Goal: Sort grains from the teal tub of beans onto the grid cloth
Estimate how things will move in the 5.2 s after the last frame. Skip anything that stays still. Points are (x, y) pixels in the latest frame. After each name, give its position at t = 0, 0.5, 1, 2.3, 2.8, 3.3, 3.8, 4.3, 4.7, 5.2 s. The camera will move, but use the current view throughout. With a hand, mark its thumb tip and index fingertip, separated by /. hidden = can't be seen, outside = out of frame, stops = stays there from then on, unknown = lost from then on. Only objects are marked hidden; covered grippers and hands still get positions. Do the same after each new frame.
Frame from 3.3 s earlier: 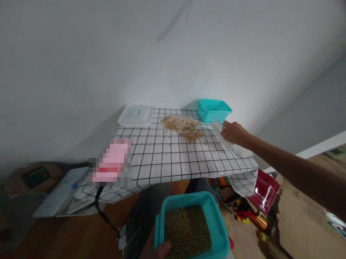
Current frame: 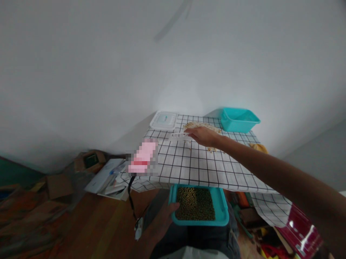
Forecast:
teal tub of green beans: (198, 204) (199, 203) hidden (198, 200) (203, 201) (205, 201) (204, 204) (205, 204) (204, 206) (207, 205)
white slotted plastic scraper: (181, 137) (182, 145) (186, 149) (181, 161) (226, 145) (232, 136) (219, 142) (212, 139) (212, 134) (207, 144)
small heap of mixed grains: (214, 143) (214, 143) (214, 143) (214, 143) (214, 143) (214, 143) (211, 144) (207, 150) stops
right hand: (190, 135)/(184, 134) (194, 143)/(187, 142) (199, 148)/(191, 146) (195, 157)/(187, 158) (239, 146)/(232, 141) (236, 136)/(235, 135) (223, 149)/(218, 147) (222, 144)/(218, 141) (220, 135)/(216, 132) (223, 144)/(215, 142)

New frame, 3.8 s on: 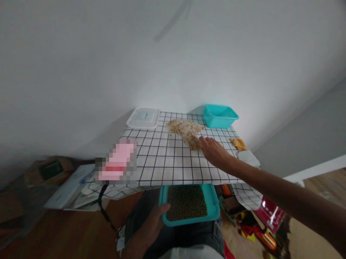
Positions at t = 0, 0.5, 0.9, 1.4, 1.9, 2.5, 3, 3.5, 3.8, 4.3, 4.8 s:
teal tub of green beans: (189, 204) (190, 204) (189, 206) (192, 204) (192, 204) (193, 205) (196, 204) (196, 204) (198, 203) (196, 203) (191, 201)
white slotted plastic scraper: (202, 140) (195, 136) (195, 131) (190, 142) (215, 161) (203, 156) (199, 159) (202, 158) (199, 157) (180, 150) (170, 162)
small heap of mixed grains: (194, 142) (190, 149) stops
right hand: (206, 146)/(201, 144) (204, 141)/(201, 139) (203, 132)/(199, 129) (205, 142)/(198, 139) (231, 165)/(223, 159) (215, 159)/(208, 154) (211, 162)/(203, 157) (216, 161)/(210, 156) (210, 159)/(204, 154) (189, 152)/(185, 148) (183, 163)/(176, 160)

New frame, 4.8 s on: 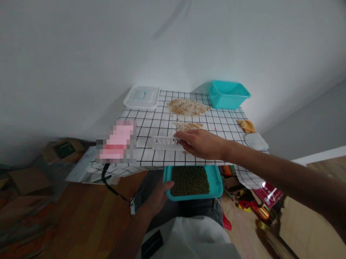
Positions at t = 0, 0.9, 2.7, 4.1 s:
teal tub of green beans: (192, 181) (194, 181) (196, 183) (200, 184)
white slotted plastic scraper: (169, 143) (180, 146) (206, 126) (221, 144)
left hand: (175, 181)/(179, 183) (176, 189)/(176, 187) (178, 191)/(178, 187) (182, 184)/(188, 184)
right hand: (183, 144)/(176, 141) (194, 144)/(185, 144) (219, 123)/(210, 119) (236, 141)/(226, 138)

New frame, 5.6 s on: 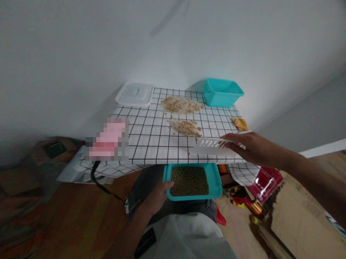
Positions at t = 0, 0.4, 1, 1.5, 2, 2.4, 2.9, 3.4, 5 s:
white slotted plastic scraper: (214, 147) (214, 150) (208, 121) (225, 133) (226, 139) (223, 146) (209, 113) (199, 119) (221, 147)
left hand: (175, 181)/(178, 185) (173, 182)/(179, 180) (173, 186)/(174, 188) (175, 182)/(182, 180) (178, 185)/(179, 186) (177, 181)/(184, 178) (175, 181)/(182, 177) (174, 185)/(176, 184) (175, 181)/(182, 177)
right hand: (229, 147)/(219, 141) (227, 152)/(217, 146) (220, 118)/(212, 115) (237, 130)/(230, 126) (238, 137)/(231, 133) (236, 146)/(227, 140) (218, 111)/(214, 109) (209, 116)/(203, 115) (236, 151)/(230, 145)

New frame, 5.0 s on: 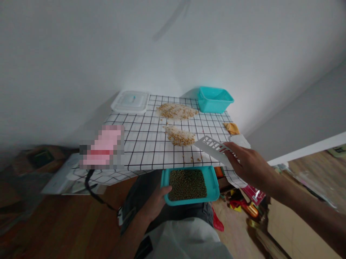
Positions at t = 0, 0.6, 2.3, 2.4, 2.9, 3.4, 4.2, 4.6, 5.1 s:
teal tub of green beans: (190, 185) (184, 186) (179, 183) (179, 183) (179, 185) (180, 184) (176, 185) stops
white slotted plastic scraper: (214, 150) (208, 154) (200, 160) (196, 156) (196, 130) (198, 135) (186, 141) (182, 148) (180, 153)
left hand: (171, 186)/(177, 181) (165, 187)/(172, 185) (161, 186)/(169, 178) (160, 186)/(169, 178) (161, 189)/(169, 178) (162, 187)/(171, 177) (158, 188)/(160, 190) (158, 186)/(160, 191) (157, 185)/(159, 188)
right hand: (227, 154)/(221, 148) (221, 159)/(214, 152) (216, 166)/(204, 162) (212, 159)/(201, 154) (209, 131)/(203, 127) (212, 136)/(205, 132) (197, 145)/(188, 140) (196, 151)/(186, 147) (194, 157)/(183, 153)

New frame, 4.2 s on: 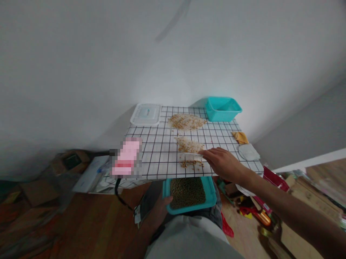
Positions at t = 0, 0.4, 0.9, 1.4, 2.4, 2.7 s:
white slotted plastic scraper: (197, 155) (194, 161) (192, 167) (192, 168) (218, 165) (210, 170)
left hand: (173, 196)/(175, 198) (173, 195)/(176, 199) (173, 193)/(175, 197) (171, 195)/(173, 199) (177, 193)/(180, 196) (180, 194)/(182, 198)
right hand: (207, 159)/(199, 154) (206, 165)/(197, 161) (205, 171)/(195, 167) (204, 170)/(193, 167) (234, 171)/(226, 165) (224, 175)/(216, 169)

